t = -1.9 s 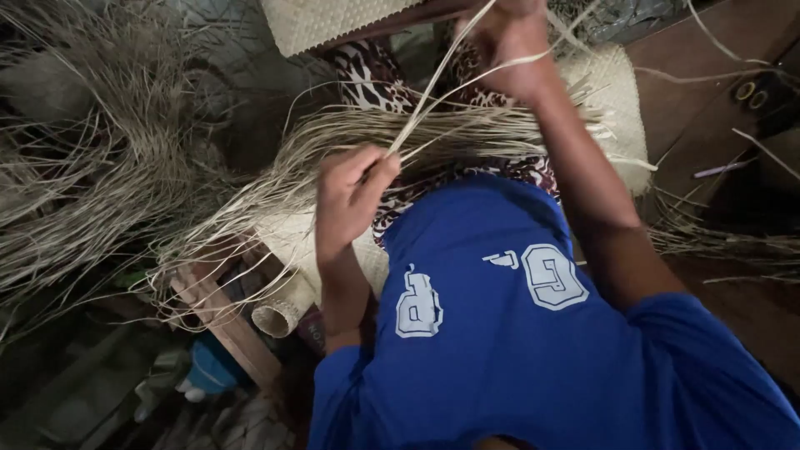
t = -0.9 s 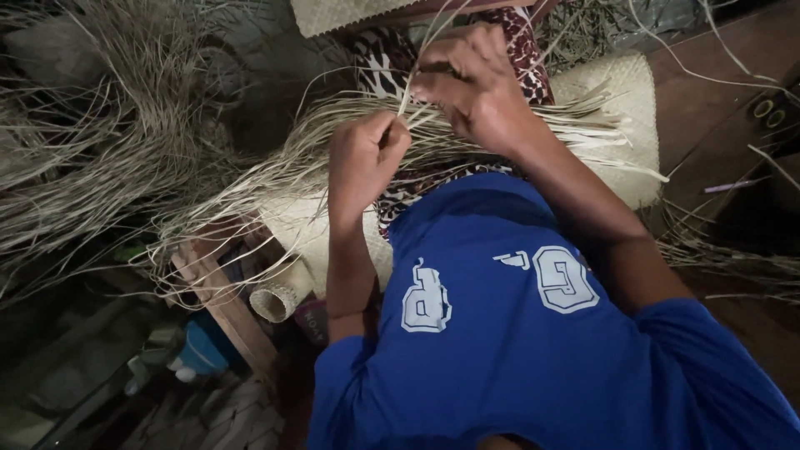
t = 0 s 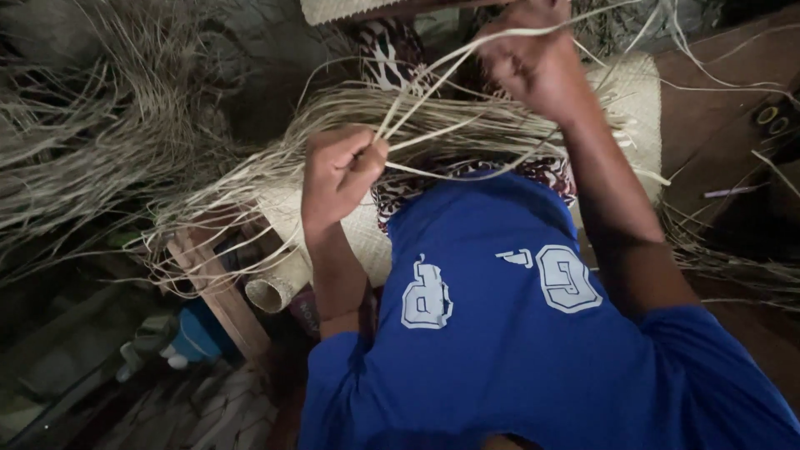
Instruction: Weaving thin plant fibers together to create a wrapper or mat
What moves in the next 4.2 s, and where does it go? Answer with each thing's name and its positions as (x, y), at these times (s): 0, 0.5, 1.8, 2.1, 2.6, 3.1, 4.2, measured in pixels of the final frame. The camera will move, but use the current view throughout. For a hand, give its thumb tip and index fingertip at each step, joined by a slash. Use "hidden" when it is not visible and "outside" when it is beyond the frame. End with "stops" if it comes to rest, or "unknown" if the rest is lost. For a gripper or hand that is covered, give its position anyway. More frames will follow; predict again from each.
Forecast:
small bunch of pale fiber strips: (431, 81) (428, 77) (428, 62) (416, 74) (411, 115) (432, 97) (431, 109)
left hand: (379, 150)/(358, 172) (394, 128)/(387, 138) (368, 135)/(367, 154) (377, 133)/(378, 149) (404, 132)/(398, 147) (385, 172)/(381, 189) (393, 164)/(392, 182)
right hand: (492, 49)/(490, 59) (413, 109)/(400, 112) (476, 57)/(467, 51) (460, 98)/(457, 96) (405, 112)/(406, 117) (478, 42)/(471, 23) (477, 68)/(453, 54)

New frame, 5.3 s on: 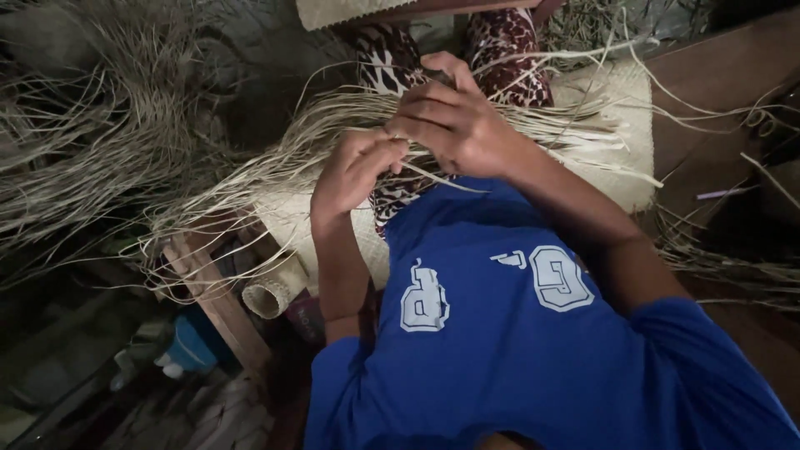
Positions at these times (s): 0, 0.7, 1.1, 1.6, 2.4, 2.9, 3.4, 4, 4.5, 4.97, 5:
small bunch of pale fiber strips: (419, 165) (409, 91) (406, 95) (394, 102) (388, 100) (387, 68) (364, 80) (416, 70) (391, 77) (411, 73) (411, 69)
left hand: (400, 150)/(404, 165) (396, 133)/(402, 148) (398, 133)/(405, 156) (359, 139)/(374, 152) (349, 161)/(361, 174) (377, 113)/(389, 118) (320, 157)/(325, 145) (395, 124)/(389, 144) (322, 145)/(322, 128) (381, 123)/(389, 119) (391, 120)/(399, 123)
right hand: (402, 128)/(383, 122) (446, 92)/(434, 94) (433, 93)/(415, 89) (468, 51)/(453, 23) (482, 35)/(464, 32) (405, 115)/(398, 104) (475, 55)/(471, 79) (413, 128)/(406, 120) (483, 67)/(480, 71) (435, 106)/(431, 82) (418, 114)/(416, 94)

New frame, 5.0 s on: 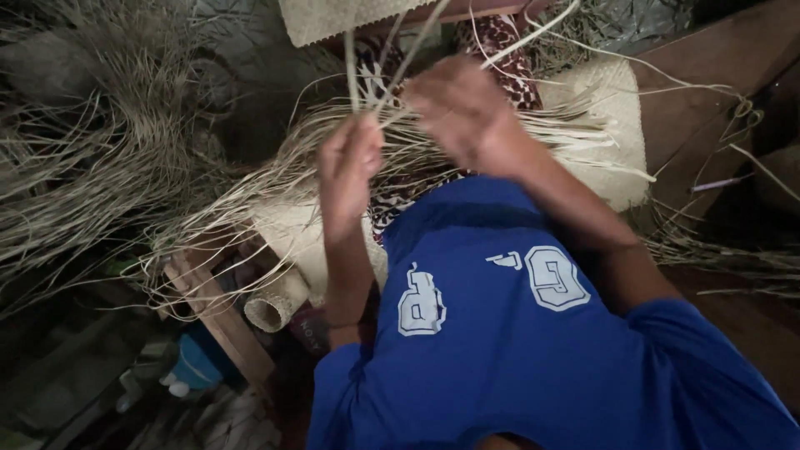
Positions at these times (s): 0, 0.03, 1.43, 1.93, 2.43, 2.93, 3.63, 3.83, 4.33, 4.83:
small bunch of pale fiber strips: (390, 81) (390, 77) (445, 90) (415, 87) (402, 112) (424, 88) (414, 113) (393, 92) (366, 117) (361, 85)
left hand: (365, 132)/(372, 127) (374, 128)/(383, 130) (419, 117)/(423, 121) (354, 142)/(362, 142) (388, 130)/(396, 139) (387, 111)/(346, 80) (374, 176)/(371, 160) (337, 168)/(333, 157) (343, 144)/(346, 134) (311, 181)/(307, 173)
right hand: (415, 112)/(410, 89) (400, 121)/(396, 102) (496, 58)/(494, 57) (542, 33)/(528, 9) (404, 114)/(396, 107) (469, 58)/(467, 53) (464, 65)/(463, 71) (472, 51)/(462, 34) (384, 97)/(372, 101) (470, 19)/(452, 7)

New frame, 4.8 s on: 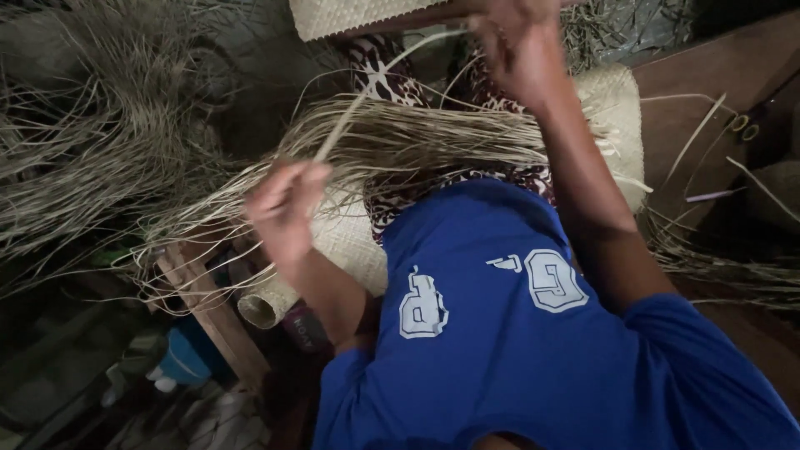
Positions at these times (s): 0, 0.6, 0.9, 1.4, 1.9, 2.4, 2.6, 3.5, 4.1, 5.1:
small bunch of pale fiber strips: (372, 82) (397, 108) (406, 47) (434, 23) (380, 18) (374, 84) (387, 84) (386, 57) (384, 97) (363, 51)
left hand: (320, 177)/(317, 168) (362, 129)/(372, 137) (313, 105)/(331, 101) (418, 42)/(424, 42) (220, 94)/(224, 90) (367, 97)/(379, 102) (378, 102)/(391, 101) (369, 103)/(380, 99) (350, 153)/(362, 143) (406, 70)/(398, 54)
right hand: (482, 21)/(465, 9) (444, 96)/(432, 102) (495, 7)/(501, 5) (458, 26)/(454, 14) outside (377, 81)/(372, 68) (395, 81)/(382, 78) (417, 57)/(399, 8) (434, 44)/(416, 59) (414, 63)/(413, 76)

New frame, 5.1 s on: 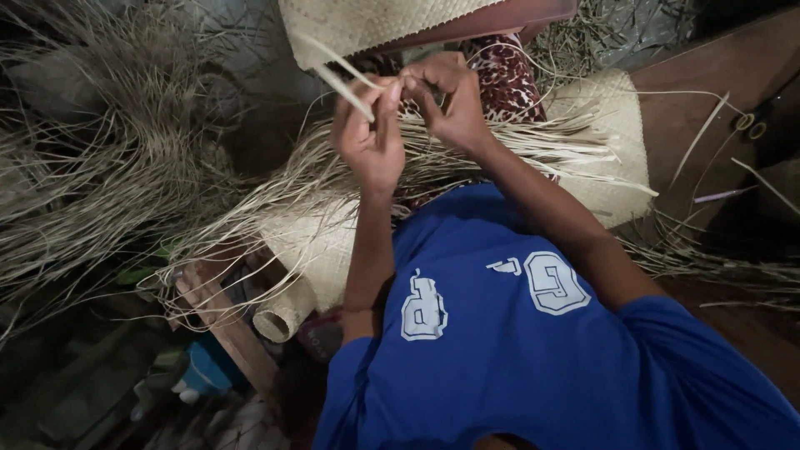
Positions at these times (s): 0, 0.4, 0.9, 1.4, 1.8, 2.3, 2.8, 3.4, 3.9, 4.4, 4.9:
small bunch of pale fiber strips: (356, 75) (281, 121) (232, 129) (356, 74) (306, 73) (227, 90) (331, 61) (332, 42) (234, 114) (211, 135) (366, 66)
left hand: (397, 92)/(388, 78) (354, 117)/(349, 108) (311, 129)/(309, 126) (409, 124)/(415, 115) (371, 104)/(367, 93) (282, 105)/(267, 97) (375, 84)/(374, 76) (399, 82)/(397, 76) (287, 114)/(276, 107) (186, 167)/(182, 156) (401, 97)/(406, 85)
right hand: (406, 84)/(407, 95) (420, 74)/(416, 81) (434, 72)/(416, 64) (418, 117)/(404, 122) (410, 114)/(401, 115) (460, 82)/(454, 88) (404, 98)/(396, 101) (408, 89)/(399, 88) (423, 90)/(425, 105) (471, 59)/(469, 57) (424, 99)/(410, 96)

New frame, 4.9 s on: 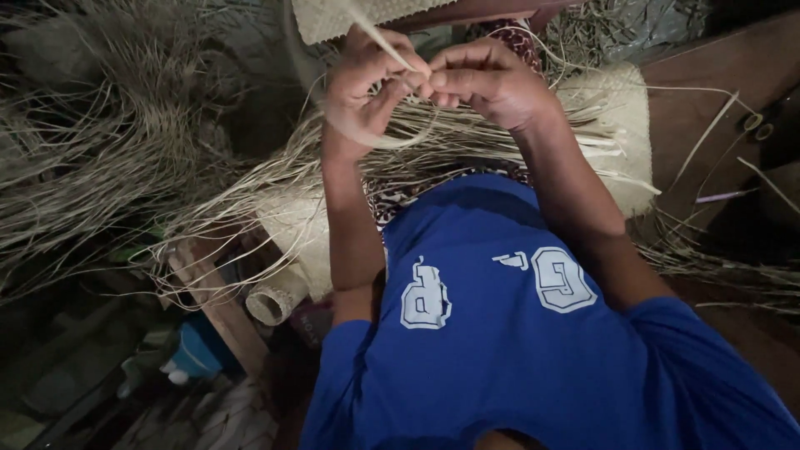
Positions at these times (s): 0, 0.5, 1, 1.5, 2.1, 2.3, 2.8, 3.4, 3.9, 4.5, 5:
small bunch of pale fiber strips: (381, 44) (269, 52) (399, 63) (439, 72) (436, 83) (437, 82) (425, 44) hidden hidden hidden hidden
single long pale fiber strip: hidden hidden hidden hidden hidden hidden hidden (406, 124) (453, 95) (458, 95) (440, 63)
left hand: (417, 78)/(424, 65) (306, 66)/(299, 48) (354, 74)/(331, 38) (422, 87)/(430, 86) (436, 104)/(426, 122) (429, 105)/(441, 113) (301, 110)/(303, 105) (315, 52)/(335, 48) (361, 59)/(376, 46) (426, 115)/(437, 100) (446, 129)/(430, 144)
right hand: (439, 83)/(425, 79) (437, 85)/(430, 92) (489, 30)/(476, 23) (474, 67)/(458, 69) (462, 87)/(436, 73) (469, 70)/(446, 72) (612, 22)/outside (407, 143)/(407, 138) (438, 103)/(428, 98) (448, 89)/(446, 89) (456, 74)/(453, 77)

